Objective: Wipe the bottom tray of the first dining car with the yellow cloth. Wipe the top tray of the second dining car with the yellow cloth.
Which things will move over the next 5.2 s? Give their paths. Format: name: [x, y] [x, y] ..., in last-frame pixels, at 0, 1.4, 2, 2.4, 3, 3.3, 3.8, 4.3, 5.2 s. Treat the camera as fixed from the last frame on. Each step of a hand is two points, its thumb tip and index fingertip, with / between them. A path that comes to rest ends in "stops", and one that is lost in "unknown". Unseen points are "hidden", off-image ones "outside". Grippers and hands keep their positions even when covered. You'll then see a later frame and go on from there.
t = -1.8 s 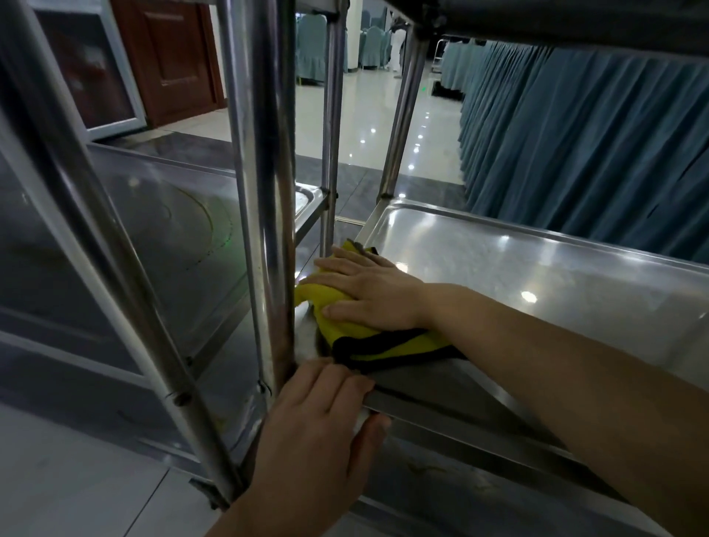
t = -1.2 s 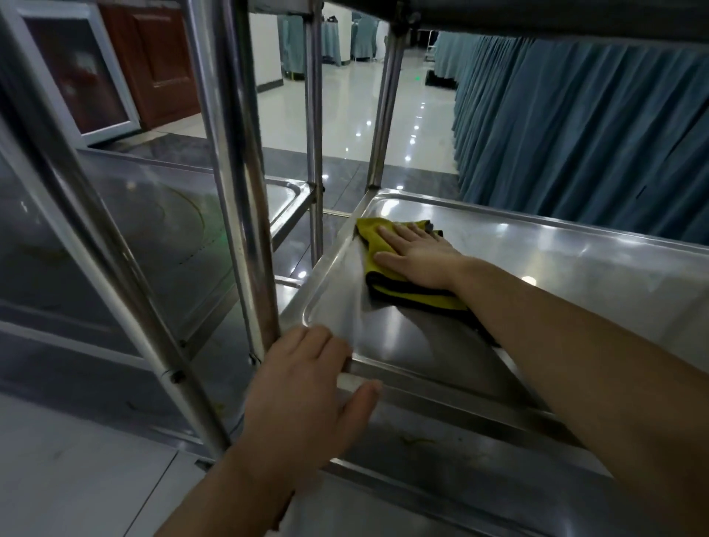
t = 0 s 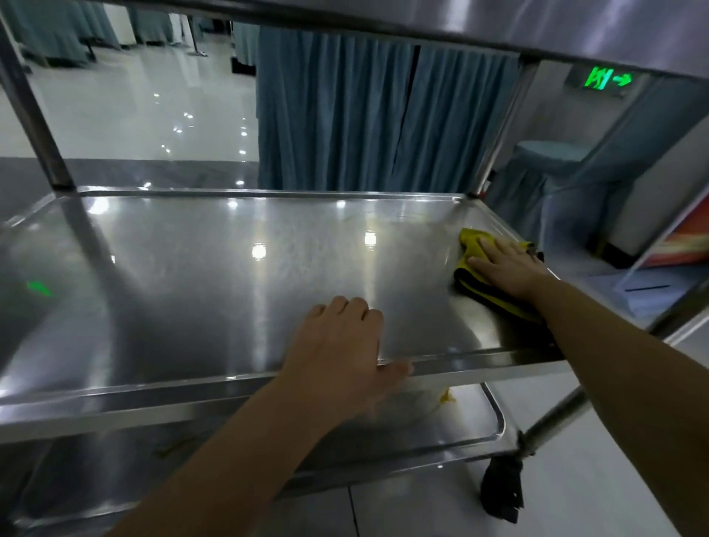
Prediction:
yellow cloth with black trim: [493, 272] [171, 321] [538, 322] [511, 345] [439, 343] [561, 344] [597, 354] outside outside
left hand: [416, 355]/[384, 322] [117, 447]/[109, 420] [357, 419]/[353, 389] [344, 395]/[355, 378] [359, 387]/[373, 352] [440, 372]/[455, 353] [599, 342]/[603, 337] outside outside
right hand: [468, 261]/[481, 236] [115, 331]/[127, 277] [488, 314]/[498, 284] [500, 343]/[490, 307] [436, 387]/[432, 329] [550, 367]/[555, 320] [624, 376]/[621, 353] outside outside

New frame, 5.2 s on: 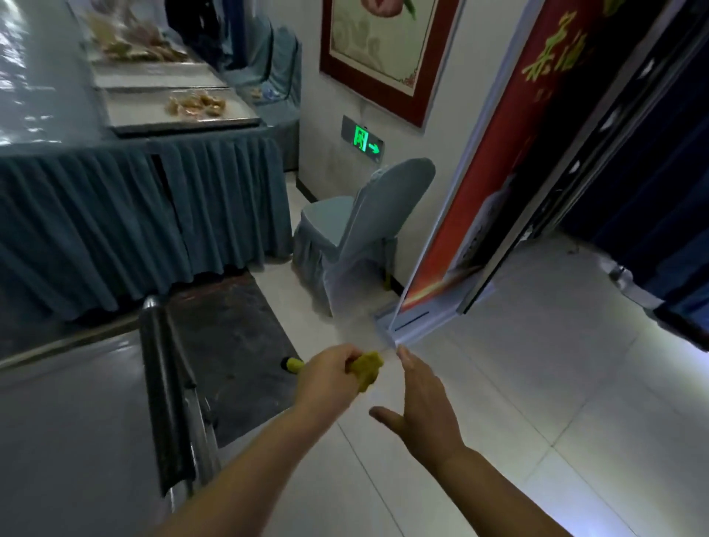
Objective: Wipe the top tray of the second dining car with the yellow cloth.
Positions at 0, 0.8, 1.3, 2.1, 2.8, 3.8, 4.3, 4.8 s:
yellow cloth with black trim: [352, 369] [281, 232] [173, 187] outside outside outside outside outside
left hand: [368, 358]/[369, 369] [264, 231]/[272, 216] [145, 179]/[152, 178] outside outside outside outside outside
right hand: [364, 409]/[393, 345] [277, 237]/[284, 234] [162, 193]/[173, 180] outside outside outside outside outside

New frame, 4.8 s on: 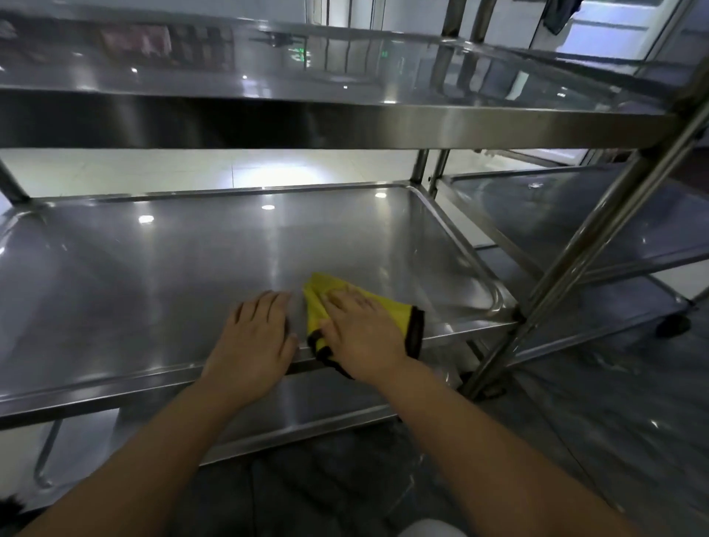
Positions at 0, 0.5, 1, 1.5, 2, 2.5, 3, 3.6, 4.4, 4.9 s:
yellow cloth with black trim: [357, 321] [469, 279] [365, 261] [474, 283] [372, 329] [468, 322] [425, 325] [362, 312] [352, 270] [457, 294]
left hand: [292, 333]/[278, 306] [329, 353]/[295, 291] [332, 362]/[294, 290] [330, 357]/[294, 291] [326, 359]/[292, 287] [326, 357]/[294, 288] [311, 367]/[290, 298] [314, 363]/[291, 300] [322, 363]/[301, 303] [323, 365]/[306, 304]
right hand: [323, 317]/[324, 304] [433, 267]/[449, 250] [330, 264]/[337, 238] [440, 275]/[453, 252] [337, 354]/[355, 330] [436, 350]/[457, 316] [416, 359]/[423, 318] [331, 320]/[335, 279] [325, 272]/[320, 245] [430, 290]/[436, 262]

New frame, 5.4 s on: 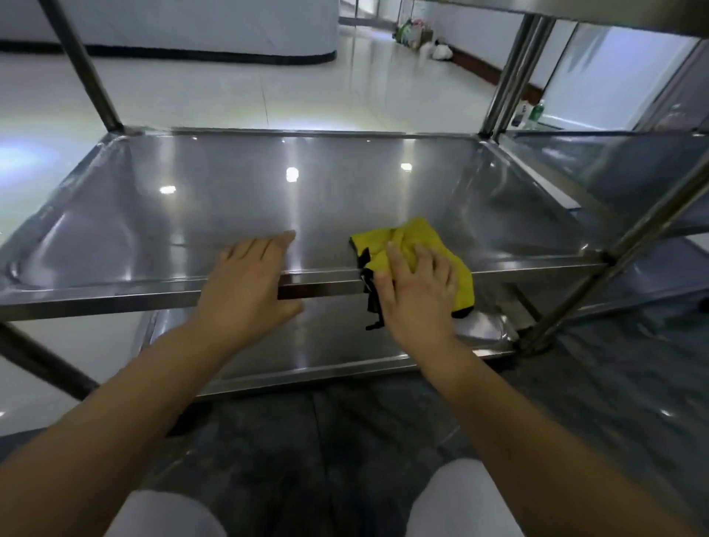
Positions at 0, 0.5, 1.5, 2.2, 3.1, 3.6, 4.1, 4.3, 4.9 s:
yellow cloth with black trim: [412, 266] [156, 283] [229, 260] [259, 222] [403, 244] [297, 268] [295, 275] [137, 273] [257, 224]
left hand: [298, 304]/[290, 233] [68, 338]/[54, 273] [140, 300]/[152, 208] [143, 299]/[161, 216] [159, 299]/[170, 225] [143, 301]/[163, 224] [110, 322]/[107, 271] [3, 347]/[9, 297] [41, 311]/[39, 287]
right hand: [380, 273]/[391, 257] [117, 323]/[132, 275] [195, 251]/[211, 221] [216, 221]/[231, 189] [363, 230]/[388, 214] [286, 314]/[275, 261] [268, 305]/[274, 261] [94, 318]/[110, 275] [224, 222]/[244, 190]

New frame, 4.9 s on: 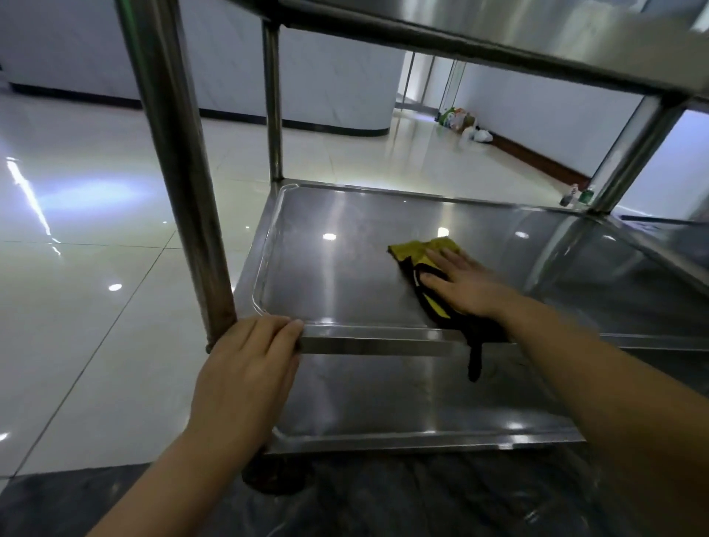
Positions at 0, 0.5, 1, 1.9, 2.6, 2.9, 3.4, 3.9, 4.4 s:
yellow cloth with black trim: [445, 282] [294, 280] [303, 223] [286, 236] [309, 317] [432, 328] [311, 324] [545, 335] [568, 341]
left hand: [295, 349]/[290, 325] [278, 355]/[281, 324] [278, 342]/[286, 320] [275, 336]/[285, 318] [224, 375]/[232, 364] [237, 389]/[240, 372] [231, 398]/[237, 380] [408, 372]/[404, 350] [456, 360]/[439, 336]
right hand: [420, 278]/[427, 249] [261, 291]/[252, 249] [275, 222]/[281, 202] [249, 228]/[259, 202] [292, 383]/[285, 314] [404, 352]/[421, 309] [282, 354]/[287, 309] [530, 354]/[541, 318] [544, 357]/[562, 322]

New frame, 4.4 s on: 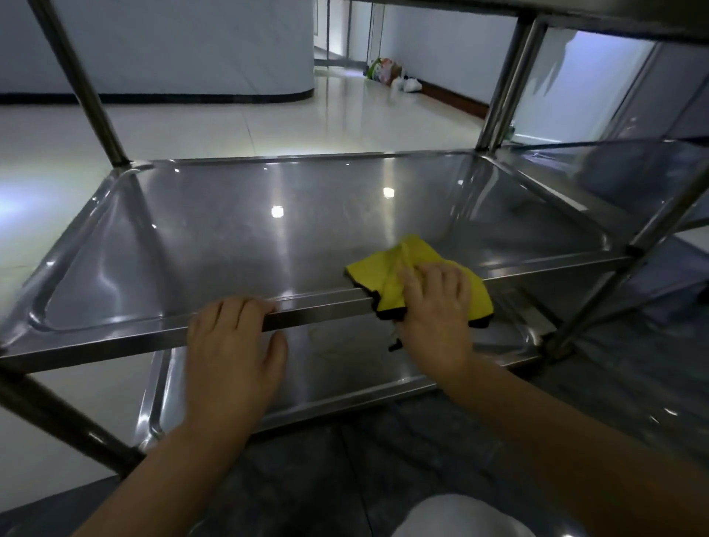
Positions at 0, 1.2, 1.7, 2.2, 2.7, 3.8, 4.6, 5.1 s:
yellow cloth with black trim: [418, 283] [485, 267] [553, 242] [444, 236] [493, 211] [177, 270] [450, 271] [526, 313]
left hand: [276, 330]/[268, 306] [422, 300]/[412, 237] [420, 300]/[408, 233] [426, 301]/[412, 233] [398, 297]/[386, 245] [101, 385]/[95, 338] [315, 417]/[326, 388] [461, 422]/[456, 384]
right hand: [400, 303]/[408, 266] [474, 304]/[466, 259] [541, 235]/[535, 217] [419, 235]/[414, 205] [464, 199]/[473, 184] [139, 279]/[144, 236] [447, 260]/[466, 256] [542, 315]/[547, 314]

